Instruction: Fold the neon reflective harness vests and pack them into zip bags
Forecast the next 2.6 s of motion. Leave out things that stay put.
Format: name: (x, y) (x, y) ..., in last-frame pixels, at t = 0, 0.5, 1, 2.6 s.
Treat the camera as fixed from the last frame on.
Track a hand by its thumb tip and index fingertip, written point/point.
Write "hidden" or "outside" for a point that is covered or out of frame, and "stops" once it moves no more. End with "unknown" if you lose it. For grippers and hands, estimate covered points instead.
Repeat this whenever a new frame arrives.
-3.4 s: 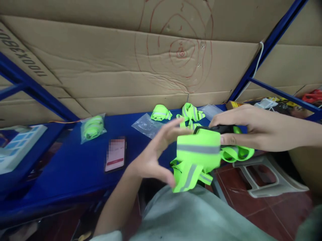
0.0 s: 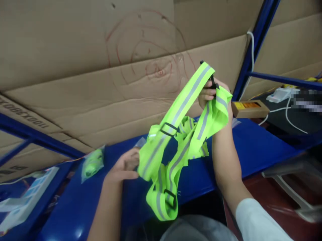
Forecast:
neon reflective harness vest with black buckle: (181, 137) (167, 119) (160, 134) (155, 131)
left hand: (137, 174)/(143, 156) (130, 148)/(123, 146) (135, 148)/(142, 152) (134, 150)/(131, 145)
right hand: (208, 72)/(210, 79) (175, 100)/(173, 89) (158, 97)/(155, 92) (158, 106)/(167, 103)

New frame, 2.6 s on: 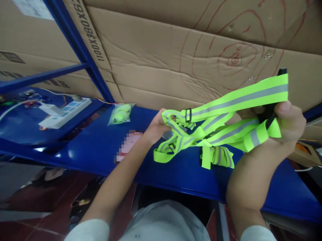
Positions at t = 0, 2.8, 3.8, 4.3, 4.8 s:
neon reflective harness vest with black buckle: (216, 122) (217, 108) (199, 136) (194, 149) (188, 147)
left hand: (174, 126)/(169, 120) (169, 116)/(170, 107) (191, 102)/(189, 106) (190, 133)/(198, 120) (192, 122)/(191, 115)
right hand: (274, 100)/(257, 101) (257, 81)/(262, 73) (215, 103)/(203, 89) (194, 116)/(195, 106) (198, 114)/(195, 115)

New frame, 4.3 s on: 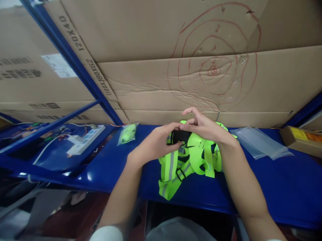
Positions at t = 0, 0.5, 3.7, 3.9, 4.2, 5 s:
neon reflective harness vest with black buckle: (185, 157) (184, 157) (173, 148) (178, 142) (194, 153) (197, 166)
left hand: (181, 143)/(185, 129) (184, 132)/(183, 126) unknown
right hand: (179, 127)/(182, 117) (187, 124)/(187, 125) (302, 135)/(304, 136) (303, 133)/(308, 133) (290, 121)/(294, 105) (206, 143)/(199, 132)

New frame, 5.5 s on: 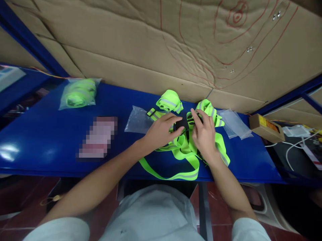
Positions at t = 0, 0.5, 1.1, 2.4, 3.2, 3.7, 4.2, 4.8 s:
neon reflective harness vest with black buckle: (184, 146) (184, 147) (183, 146) (177, 147) (179, 139) (178, 130) (178, 128) (178, 127)
left hand: (182, 127)/(182, 120) (182, 128)/(182, 121) (181, 128)/(181, 121) (176, 124)/(178, 123) (177, 128)/(176, 129) (173, 123)/(173, 123) stops
right hand: (196, 126)/(190, 110) (196, 126)/(188, 112) (191, 126)/(192, 109) (175, 140)/(182, 115) (192, 133)/(190, 122) (191, 127)/(188, 116) unknown

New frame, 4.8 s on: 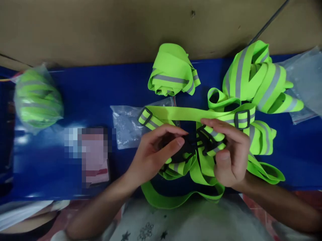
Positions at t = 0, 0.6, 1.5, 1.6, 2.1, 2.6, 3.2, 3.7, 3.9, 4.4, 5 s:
neon reflective harness vest with black buckle: (196, 154) (202, 166) (172, 176) (171, 178) (180, 181) (177, 185) (172, 198) (180, 189) (179, 191) (182, 190) (182, 195)
left hand: (185, 140)/(187, 137) (187, 147)/(187, 142) (156, 180)/(165, 170) (155, 177)/(164, 167) (157, 180)/(167, 175) (151, 178)/(161, 178) (154, 189)/(165, 187) (167, 187)/(172, 181) (166, 194)/(170, 186) (173, 191)/(174, 186) (174, 193)/(177, 192)
right hand: (218, 154)/(216, 129) (220, 158)/(218, 132) (176, 196)/(169, 182) (178, 189)/(173, 179) (177, 187)/(176, 163) (181, 190)/(180, 164) (188, 206)/(177, 192) (205, 182)/(193, 171) (203, 183)/(196, 178) (201, 189)/(192, 184) (196, 198)/(186, 185)

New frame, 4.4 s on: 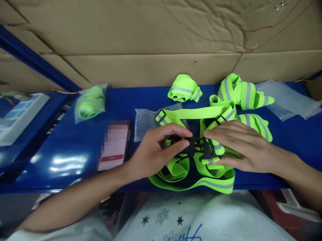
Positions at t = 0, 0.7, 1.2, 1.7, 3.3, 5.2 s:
neon reflective harness vest with black buckle: (197, 149) (198, 152) (196, 152) (202, 153) (202, 128) (193, 116)
left hand: (190, 142)/(191, 137) (191, 146)/(194, 142) (192, 147)/(195, 144) (196, 157)/(200, 144) (144, 101)/(138, 96) (145, 53)/(133, 39)
right hand: (215, 162)/(205, 135) (211, 168)/(200, 140) (207, 169)/(196, 143) (212, 164)/(213, 155) (291, 82)/(282, 86) (262, 35)/(265, 28)

